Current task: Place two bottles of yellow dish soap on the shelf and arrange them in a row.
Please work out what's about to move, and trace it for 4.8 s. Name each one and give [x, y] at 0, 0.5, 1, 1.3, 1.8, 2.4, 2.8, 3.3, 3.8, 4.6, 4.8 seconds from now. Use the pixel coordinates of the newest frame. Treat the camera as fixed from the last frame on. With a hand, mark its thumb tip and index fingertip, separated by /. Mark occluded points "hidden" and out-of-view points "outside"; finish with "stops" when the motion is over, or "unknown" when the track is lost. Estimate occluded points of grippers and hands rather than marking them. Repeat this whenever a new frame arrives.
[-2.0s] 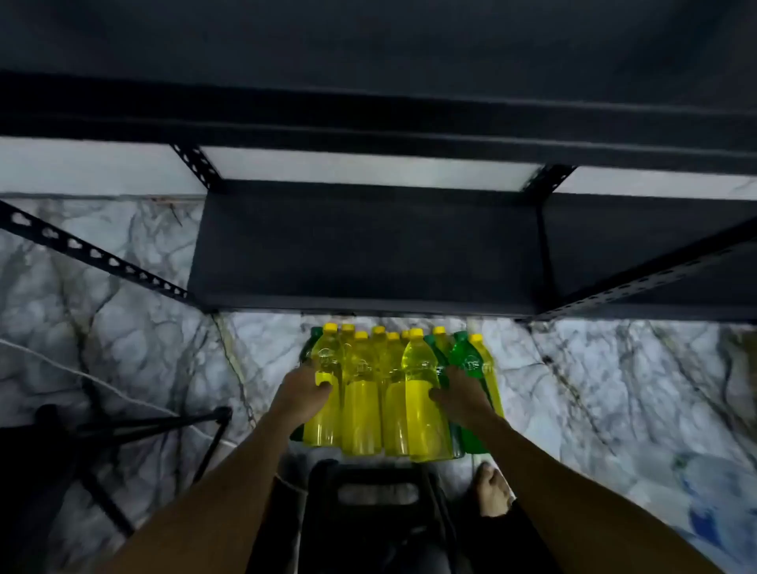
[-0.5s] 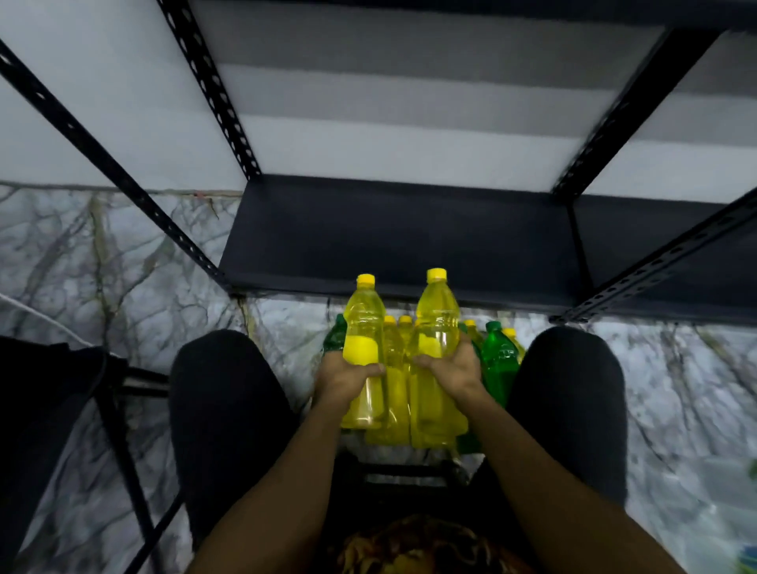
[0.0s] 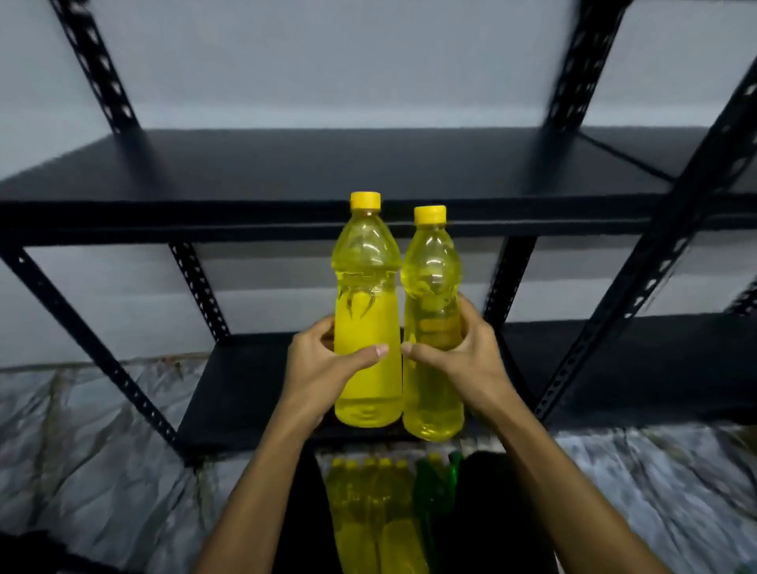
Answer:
yellow dish soap bottle: [368, 312] outside [323, 41] [322, 43] [326, 51] [325, 50] [324, 52] [329, 53] [340, 51] [482, 48] [483, 50]
yellow dish soap bottle: [432, 325] [448, 66] [429, 70] [433, 72] [432, 74] [439, 73] [442, 73] [440, 74] [444, 73] [567, 71] [560, 68]
left hand: [387, 348]/[369, 321] [386, 115]/[365, 83] [357, 109]/[330, 89] [356, 117]/[318, 90] [354, 152]/[309, 128] [382, 144]/[296, 105] [344, 154]/[316, 124] [336, 147]/[310, 120] [356, 156]/[333, 130] [466, 135]/[443, 116] [468, 133]/[445, 114]
right hand: [404, 348]/[426, 298] [410, 108]/[440, 50] [388, 91]/[438, 42] [394, 104]/[459, 67] [400, 158]/[457, 113] [399, 162]/[463, 116] [411, 158]/[456, 130] [438, 163]/[443, 137] [415, 162]/[452, 124] [540, 133]/[565, 110] [536, 128]/[559, 107]

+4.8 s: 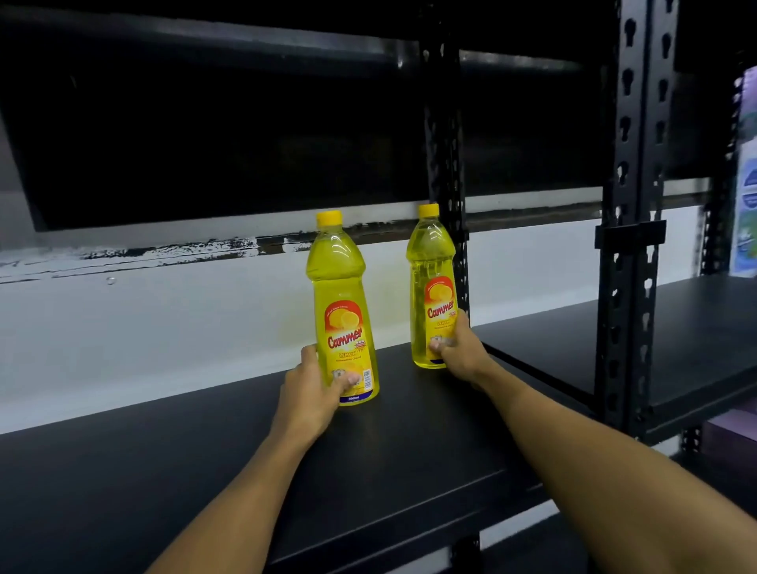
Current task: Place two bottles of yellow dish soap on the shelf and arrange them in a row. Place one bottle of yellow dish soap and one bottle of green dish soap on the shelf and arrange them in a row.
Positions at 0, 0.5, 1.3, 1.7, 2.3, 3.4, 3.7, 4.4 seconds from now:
yellow dish soap bottle: [341, 310] [340, 307] [338, 309] [386, 303] [446, 289] [448, 299] stops
yellow dish soap bottle: [433, 288] [419, 281] [415, 287] stops
left hand: [357, 370]/[328, 350] [356, 366]/[327, 342] [333, 392]/[315, 357] [310, 403]/[315, 388] [308, 404]/[321, 402] [323, 450]/[312, 465] outside/[310, 528] outside
right hand: [431, 341]/[445, 315] [418, 329]/[431, 307] [332, 371]/[358, 335] [390, 378]/[410, 331] [450, 349]/[459, 318] [445, 429]/[452, 434] [426, 541]/[433, 474] outside

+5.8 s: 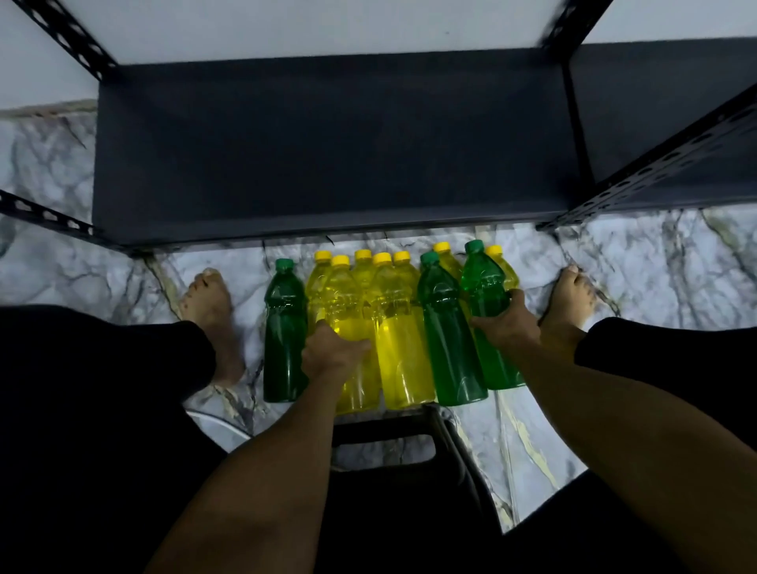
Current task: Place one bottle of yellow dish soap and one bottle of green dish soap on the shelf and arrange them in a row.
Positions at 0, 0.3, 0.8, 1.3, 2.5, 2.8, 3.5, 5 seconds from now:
yellow dish soap bottle: [347, 334] [348, 334] [376, 290] hidden hidden hidden hidden hidden
green dish soap bottle: [491, 315] [508, 317] [534, 258] hidden hidden hidden hidden hidden
left hand: [372, 342]/[332, 335] [378, 335]/[336, 323] [410, 269]/[367, 246] unknown
right hand: [467, 319]/[502, 300] [478, 311]/[513, 294] [481, 242]/[548, 187] unknown

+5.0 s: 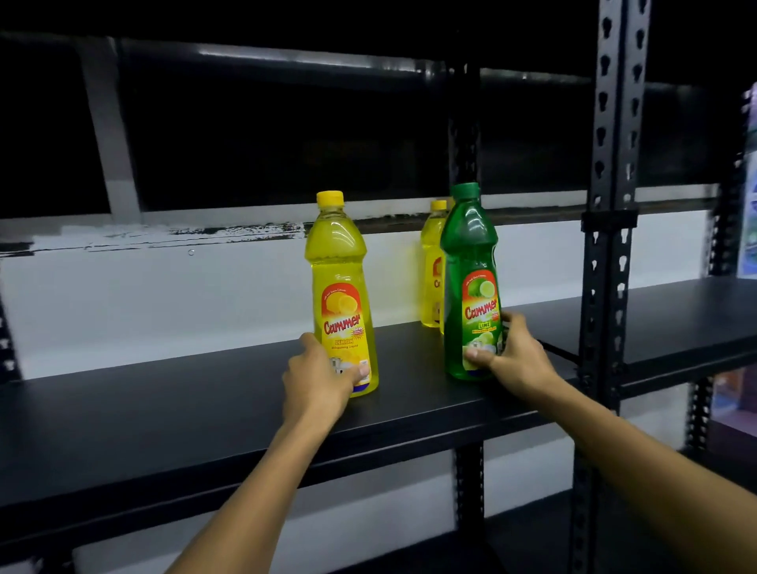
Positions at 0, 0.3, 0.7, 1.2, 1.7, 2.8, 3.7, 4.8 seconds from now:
yellow dish soap bottle: [341, 296] [379, 290] [383, 288] [379, 288] [374, 291] [373, 274] [377, 268] [377, 268]
green dish soap bottle: [471, 284] [501, 276] [484, 274] stops
left hand: [368, 363]/[326, 349] [401, 354]/[358, 337] [405, 351]/[363, 335] [396, 368]/[360, 346] [334, 379]/[321, 387] [330, 353]/[331, 354] [317, 378]/[311, 386] outside
right hand: [465, 352]/[492, 319] [498, 336]/[514, 315] [483, 332]/[496, 310] [478, 336]/[490, 335] [374, 349]/[401, 334] [379, 313]/[389, 303] [391, 356]/[398, 359] outside

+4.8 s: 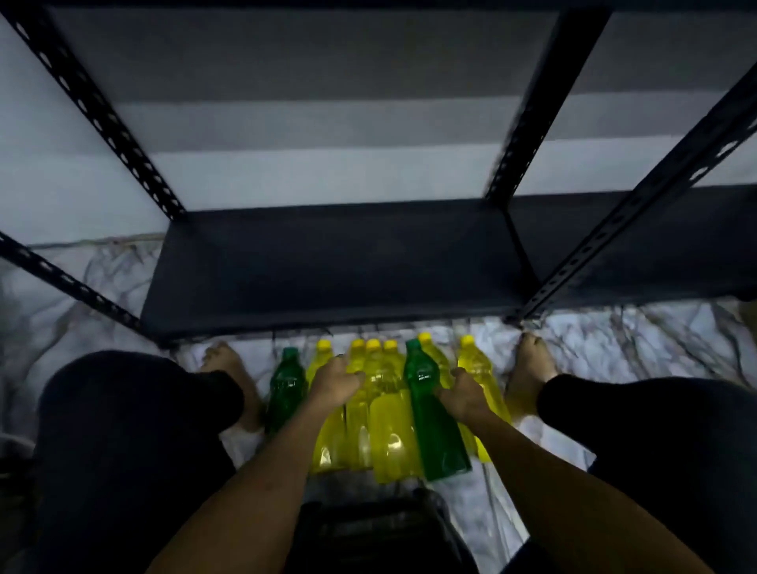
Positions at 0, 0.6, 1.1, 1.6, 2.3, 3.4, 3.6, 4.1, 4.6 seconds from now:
yellow dish soap bottle: [389, 414] [389, 399] [391, 403] [378, 385] [352, 201] hidden hidden outside outside
green dish soap bottle: [433, 411] [429, 400] [440, 412] [433, 385] [475, 185] hidden hidden hidden outside
left hand: [366, 376]/[349, 362] [403, 399]/[377, 406] [408, 406]/[379, 415] [400, 385]/[377, 389] [392, 229]/[363, 202] unknown
right hand: [432, 390]/[451, 378] [413, 395]/[445, 397] [421, 409]/[440, 408] [417, 387]/[427, 377] [438, 192]/[461, 158] unknown

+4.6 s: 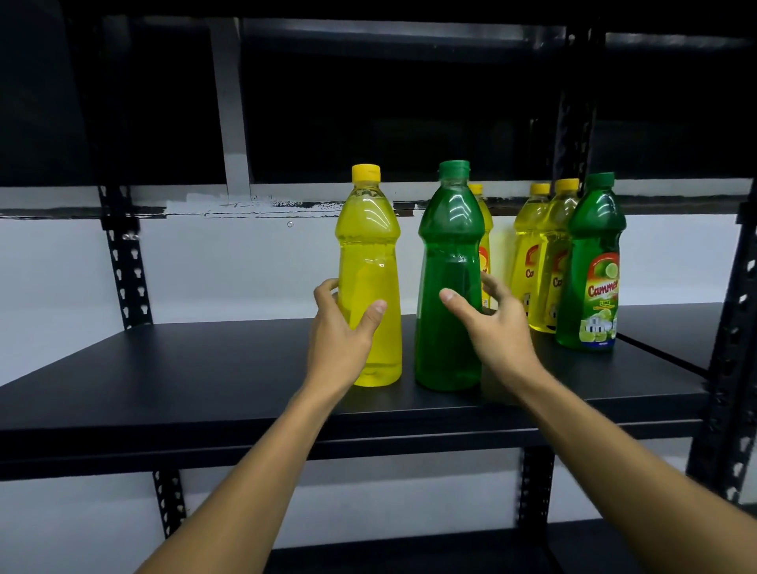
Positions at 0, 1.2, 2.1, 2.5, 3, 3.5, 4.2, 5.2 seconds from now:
yellow dish soap bottle: [369, 277] [364, 278] [379, 275] [401, 268] [408, 265] [409, 265] [407, 264] [517, 267]
green dish soap bottle: [451, 278] [461, 278] [469, 276] [485, 267] [486, 261] [485, 260] stops
left hand: [383, 300]/[345, 281] [383, 327]/[335, 310] [395, 342]/[365, 322] [414, 328]/[384, 311] [420, 320]/[392, 305] [421, 320]/[398, 304] [366, 346]/[353, 356] [383, 350]/[364, 356]
right hand: [441, 291]/[469, 273] [422, 344]/[487, 297] [456, 355]/[496, 298] [486, 331]/[498, 299] [486, 319]/[497, 296] [483, 316]/[495, 295] [416, 333]/[441, 299] [507, 331]/[526, 303]

